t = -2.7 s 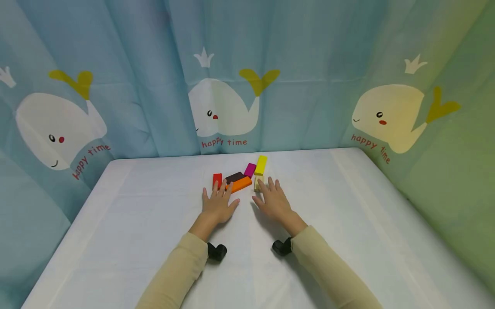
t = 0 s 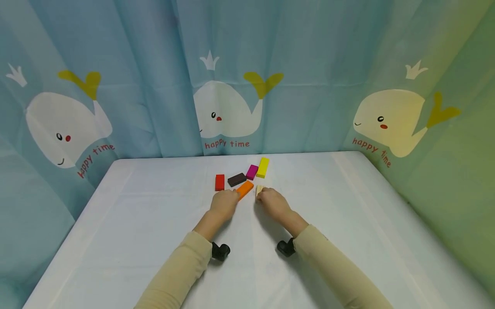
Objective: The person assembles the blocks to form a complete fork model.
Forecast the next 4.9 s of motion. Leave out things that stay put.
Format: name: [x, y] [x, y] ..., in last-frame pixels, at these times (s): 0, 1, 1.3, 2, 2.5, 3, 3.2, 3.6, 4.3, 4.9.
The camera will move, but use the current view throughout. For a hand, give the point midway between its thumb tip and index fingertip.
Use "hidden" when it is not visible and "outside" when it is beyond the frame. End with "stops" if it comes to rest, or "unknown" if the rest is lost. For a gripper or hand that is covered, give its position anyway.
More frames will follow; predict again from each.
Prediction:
long orange block: [244, 191] [244, 193] [245, 193] [245, 194] [245, 197] [244, 198] [244, 199] [244, 200] [244, 203] [246, 205]
plain wooden block: [260, 193] [259, 198] [258, 198] [258, 200] [258, 202] [258, 204] [257, 205] [257, 207] [257, 210] [257, 214]
left hand: [245, 198] [248, 206] [251, 200] [255, 194] [256, 196] [255, 198] [255, 199] [256, 200] [257, 202] [258, 204]
right hand: [268, 203] [269, 208] [268, 206] [268, 205] [268, 207] [267, 210] [267, 211] [267, 213] [268, 217] [268, 221]

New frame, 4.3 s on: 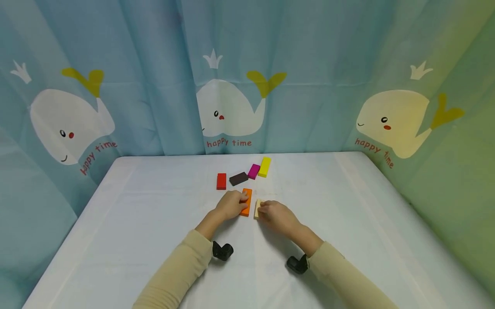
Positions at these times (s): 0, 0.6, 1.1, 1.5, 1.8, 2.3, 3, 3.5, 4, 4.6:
plain wooden block: [258, 209] [259, 214] [259, 218] [259, 221] [260, 224] [259, 231] [258, 236] [256, 238] [253, 238] [250, 238]
right hand: [269, 216] [269, 220] [270, 225] [270, 228] [270, 231] [270, 237] [269, 242] [267, 244] [263, 244] [260, 243]

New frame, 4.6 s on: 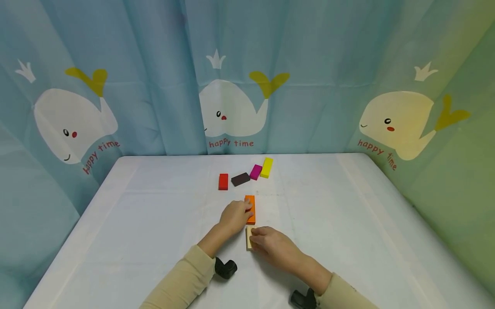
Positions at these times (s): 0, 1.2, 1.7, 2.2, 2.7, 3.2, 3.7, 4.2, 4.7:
right hand: [262, 244] [260, 242] [260, 240] [257, 238] [258, 229] [262, 210] [264, 195] [266, 187] [273, 177]

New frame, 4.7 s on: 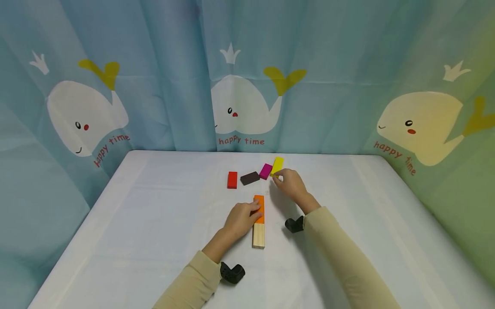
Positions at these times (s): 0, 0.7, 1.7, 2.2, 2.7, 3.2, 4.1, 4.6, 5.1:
long yellow block: [278, 167] [277, 166] [278, 167] [280, 171] [281, 174] [282, 176] [281, 179] [280, 181] [276, 184]
right hand: [284, 177] [285, 174] [284, 176] [286, 179] [288, 183] [289, 185] [291, 188] [291, 191] [288, 192]

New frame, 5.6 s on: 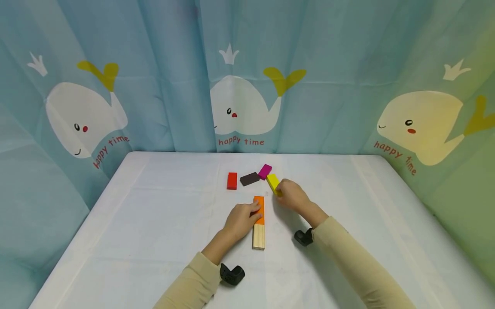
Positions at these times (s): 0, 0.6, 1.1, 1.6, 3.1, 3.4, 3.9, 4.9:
long yellow block: [275, 185] [272, 186] [269, 188] [267, 189] [263, 189] [263, 189] stops
right hand: [287, 193] [284, 196] [281, 198] [280, 197] [280, 197] [280, 197] [280, 195] [276, 193]

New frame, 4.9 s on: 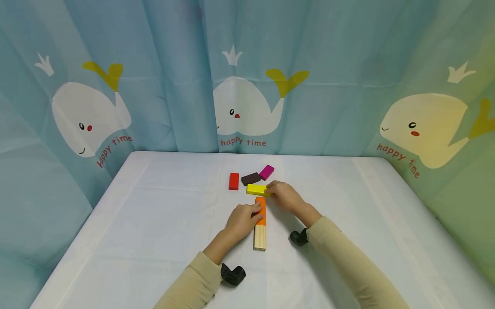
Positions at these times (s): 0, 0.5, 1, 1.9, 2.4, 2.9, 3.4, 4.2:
right hand: [278, 194] [278, 195] [278, 196] [277, 198] [274, 197] [277, 187] [277, 178] [273, 179]

